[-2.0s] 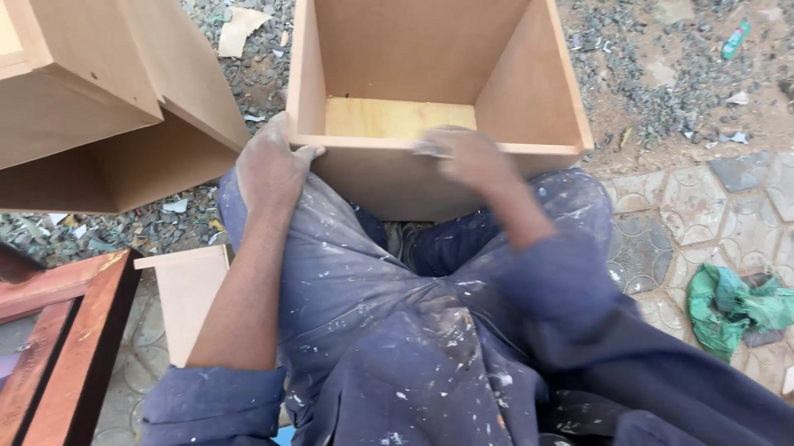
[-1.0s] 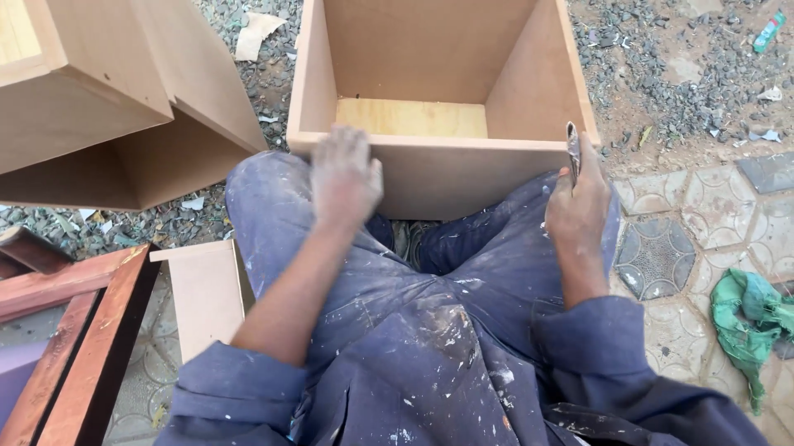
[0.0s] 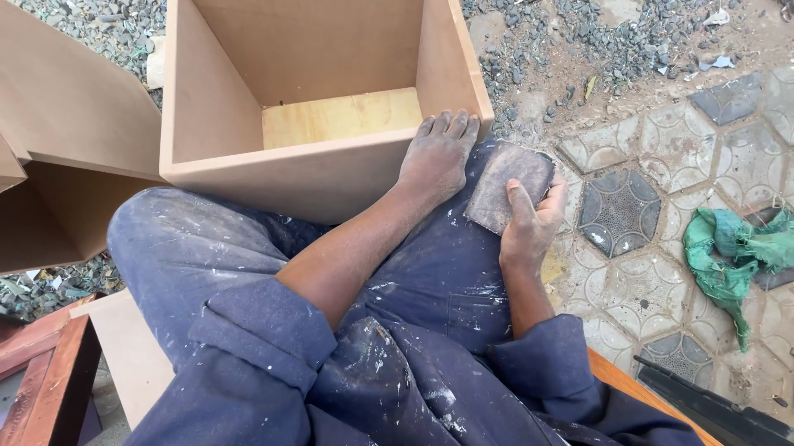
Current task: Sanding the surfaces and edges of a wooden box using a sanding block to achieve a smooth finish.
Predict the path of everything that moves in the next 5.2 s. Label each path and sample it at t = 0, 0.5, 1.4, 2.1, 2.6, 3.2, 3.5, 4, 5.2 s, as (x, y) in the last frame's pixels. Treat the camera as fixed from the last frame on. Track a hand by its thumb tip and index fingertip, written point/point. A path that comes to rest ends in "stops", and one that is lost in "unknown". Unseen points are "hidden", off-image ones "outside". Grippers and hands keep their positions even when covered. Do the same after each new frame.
grey sanding block: (510, 187) (441, 131) (438, 135) (425, 140) (418, 154) (396, 162) (385, 161) (410, 158) (446, 144)
left hand: (451, 153)/(473, 119) (404, 173)/(412, 134) (393, 177)/(388, 137) (386, 150)/(372, 145) (349, 203)/(332, 154) (303, 204)/(272, 163) (293, 204)/(247, 161) (314, 207)/(278, 162) (375, 203)/(360, 156)
right hand: (505, 185)/(531, 170) (449, 155)/(445, 126) (440, 166)/(444, 129) (424, 164)/(430, 133) (421, 184)/(421, 146) (406, 190)/(403, 152) (396, 189)/(384, 159) (418, 190)/(411, 154) (457, 181)/(451, 135)

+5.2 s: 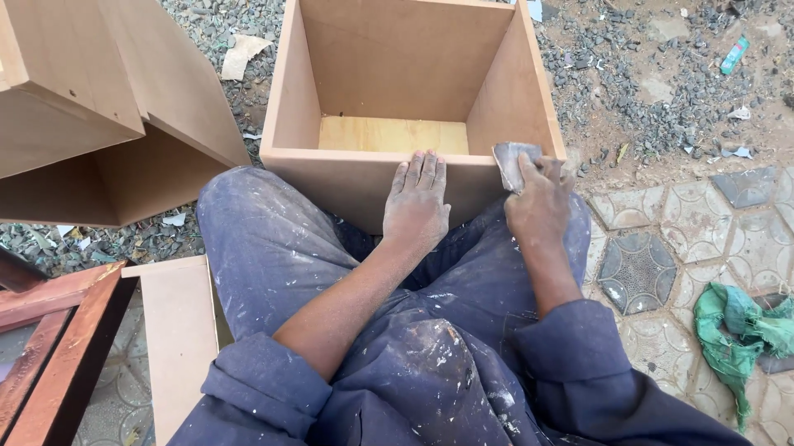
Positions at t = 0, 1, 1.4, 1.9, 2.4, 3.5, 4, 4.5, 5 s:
grey sanding block: (517, 165) (558, 221) (558, 192) (473, 166) (415, 167) (511, 182) (530, 200) (521, 188) (478, 177)
left hand: (444, 207)/(438, 162) (491, 180)/(501, 154) (485, 190)/(501, 159) (369, 177)/(364, 159) (367, 193)/(366, 162) (417, 209)/(416, 170) (485, 206)/(500, 173) (435, 205)/(447, 170) (410, 188)/(403, 158)
right hand: (522, 200)/(523, 158) (563, 247)/(567, 208) (559, 216)/(573, 173) (498, 175)/(481, 168) (425, 184)/(399, 157) (525, 214)/(506, 174) (538, 230)/(535, 189) (525, 225)/(518, 181) (504, 208)/(485, 180)

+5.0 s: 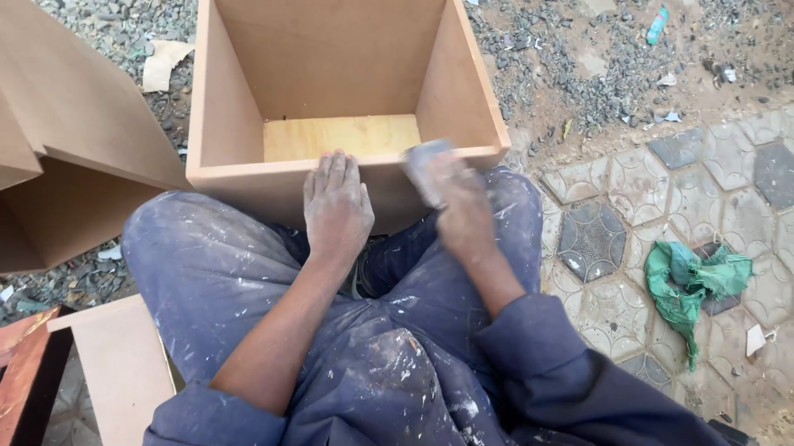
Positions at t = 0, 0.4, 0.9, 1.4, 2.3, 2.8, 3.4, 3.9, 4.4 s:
grey sanding block: (428, 171) (489, 188) (492, 178) (485, 174) (486, 174) (351, 182) (360, 173) (396, 171) (214, 179)
left hand: (360, 188)/(349, 158) (403, 175)/(400, 154) (466, 152)/(462, 159) (383, 153)/(378, 154) (362, 168)/(356, 164) (298, 178)/(291, 169) (286, 177)/(273, 165) (177, 159)/(187, 158) (134, 140)/(172, 174)
right hand: (457, 201)/(435, 173) (496, 215)/(494, 177) (491, 199)/(498, 168) (484, 198)/(490, 164) (484, 193)/(493, 169) (354, 220)/(333, 158) (363, 214)/(338, 152) (381, 212)/(380, 162) (235, 229)/(207, 196)

